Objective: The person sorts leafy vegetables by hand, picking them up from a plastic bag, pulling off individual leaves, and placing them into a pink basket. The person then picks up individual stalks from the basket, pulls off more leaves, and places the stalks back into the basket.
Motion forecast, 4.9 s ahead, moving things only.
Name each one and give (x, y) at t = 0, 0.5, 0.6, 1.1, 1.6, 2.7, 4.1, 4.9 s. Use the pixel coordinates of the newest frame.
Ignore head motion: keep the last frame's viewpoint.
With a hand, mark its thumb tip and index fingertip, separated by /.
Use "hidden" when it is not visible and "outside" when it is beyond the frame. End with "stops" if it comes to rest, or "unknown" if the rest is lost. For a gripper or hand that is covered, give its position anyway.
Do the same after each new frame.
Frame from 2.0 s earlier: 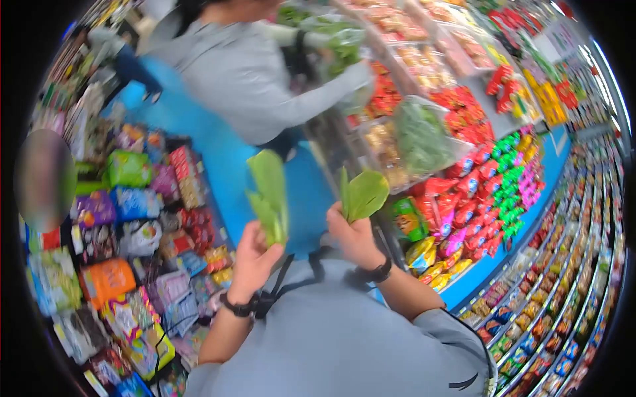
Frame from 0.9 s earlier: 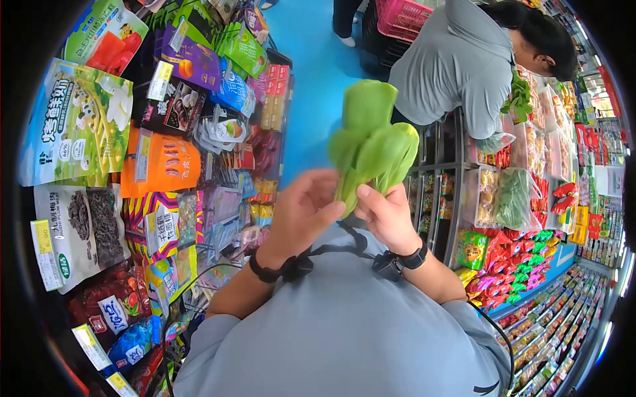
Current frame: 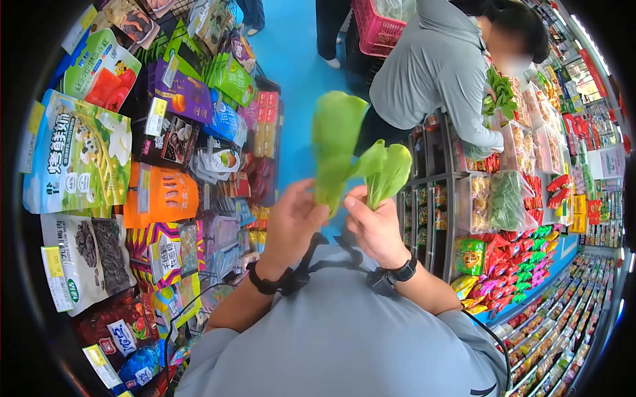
large bok choy stalk: (336, 149) (336, 160) (342, 156) (320, 139) (323, 141) (347, 149) (496, 208) (511, 223)
small bok choy stalk: (385, 173) (381, 169) (380, 168) (376, 168) (378, 165) (395, 177) (511, 228) (515, 233)
left hand: (326, 208)/(319, 183) (325, 211)/(325, 186) (326, 208)/(325, 184) (331, 200)/(310, 168) (328, 200)/(311, 168) (342, 197)/(343, 173) (492, 241)/(490, 225) (505, 254)/(502, 231)
right hand: (349, 198)/(347, 199) (343, 199)/(343, 202) (343, 198)/(343, 201) (342, 197)/(335, 191) (344, 194)/(336, 184) (359, 203)/(360, 195) (502, 240)/(497, 236) (517, 237)/(505, 237)

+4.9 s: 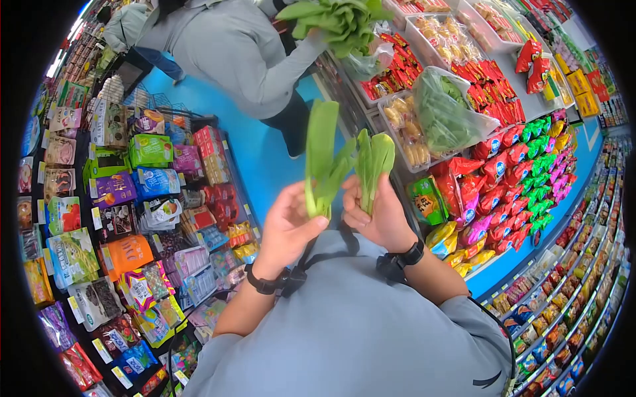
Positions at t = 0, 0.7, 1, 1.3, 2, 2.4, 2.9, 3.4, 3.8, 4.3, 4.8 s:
large bok choy stalk: (324, 162) (282, 138) (252, 105) (228, 67) (211, 16) outside outside outside (184, 3) (184, 2) outside
small bok choy stalk: (373, 167) (361, 138) (314, 95) (295, 37) outside outside outside hidden hidden hidden hidden
left hand: (324, 217)/(314, 181) (288, 184)/(285, 168) (250, 143)/(250, 131) (218, 96)/(221, 86) (210, 25)/(210, 25) outside outside (187, 5)/(188, 5) (185, 7)/(187, 6) (188, 3)/(188, 5) outside
right hand: (387, 170)/(346, 183) (347, 159)/(330, 155) (319, 112)/(321, 116) (302, 49)/(299, 57) outside outside outside outside outside (238, 0)/outside outside

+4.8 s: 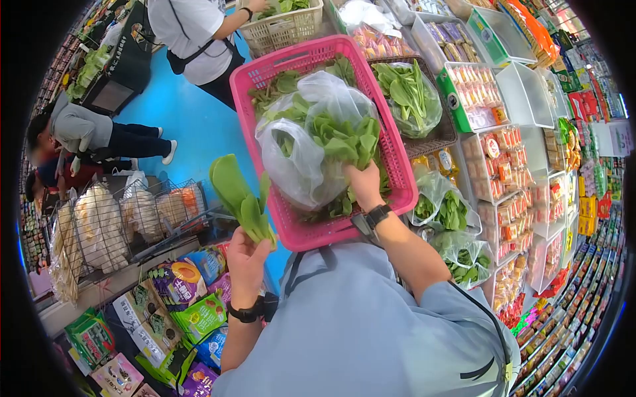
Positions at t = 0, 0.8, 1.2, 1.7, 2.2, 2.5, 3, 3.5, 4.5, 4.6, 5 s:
large bok choy stalk: (243, 200) (233, 207) (222, 213) (340, 213) (446, 260) (454, 245) (458, 215) (453, 205) hidden hidden hidden
bunch of bok choy: (349, 141) (329, 129) (371, 148) (460, 282) (510, 318) (521, 320) (525, 312) (526, 303) (525, 289) (520, 284) (495, 281)
left hand: (266, 240)/(259, 223) (256, 246)/(251, 230) (243, 250)/(238, 234) (328, 261)/(334, 239) (429, 299)/(439, 279) (453, 268)/(459, 254) (454, 209)/(465, 202) (454, 192)/(460, 193) (483, 215)/(482, 208) (493, 243)/(487, 239) (502, 259)/(501, 248)
right hand: (347, 166)/(351, 156) (322, 144)/(339, 127) (352, 169)/(363, 149) (439, 297)/(442, 268) (494, 329)/(493, 309) (507, 329)/(504, 315) (508, 323)/(506, 310) (509, 315)/(507, 303) (507, 298)/(507, 283) (496, 289)/(500, 275) (493, 279)/(502, 259)

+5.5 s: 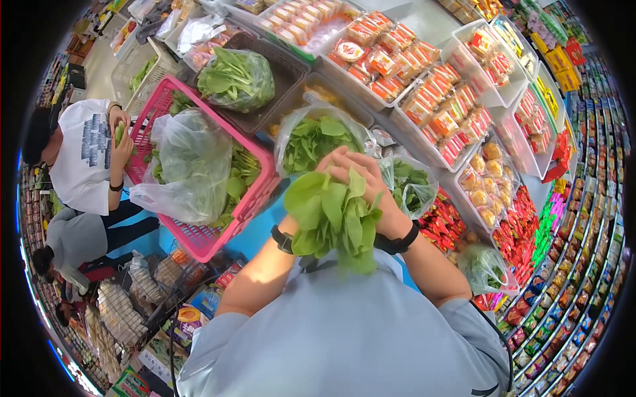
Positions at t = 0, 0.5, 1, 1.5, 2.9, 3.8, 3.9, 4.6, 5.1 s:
bunch of bok choy: (334, 211) (323, 209) (343, 200) (335, 178) (306, 143) (304, 133) (300, 130) (304, 122) (315, 149)
clear plastic bag of leafy greens: (318, 141) (318, 141) (318, 141) (318, 141) (314, 139) (316, 137) (314, 133) (318, 123) (319, 145)
left hand: (343, 177)/(344, 148) (334, 169)/(340, 145) (322, 162)/(327, 149) (302, 145)/(307, 133) (282, 114)/(281, 106) (257, 113)/(261, 114) (255, 115)/(260, 116) (258, 101)/(264, 102) (277, 163)/(269, 148)
right hand: (338, 201)/(331, 171) (336, 189)/(322, 168) (345, 184)/(348, 154) (346, 161)/(334, 152) (320, 119)/(318, 115) (369, 128)/(370, 129) (369, 125)/(369, 127) (366, 99)/(368, 92) (378, 152)/(380, 146)

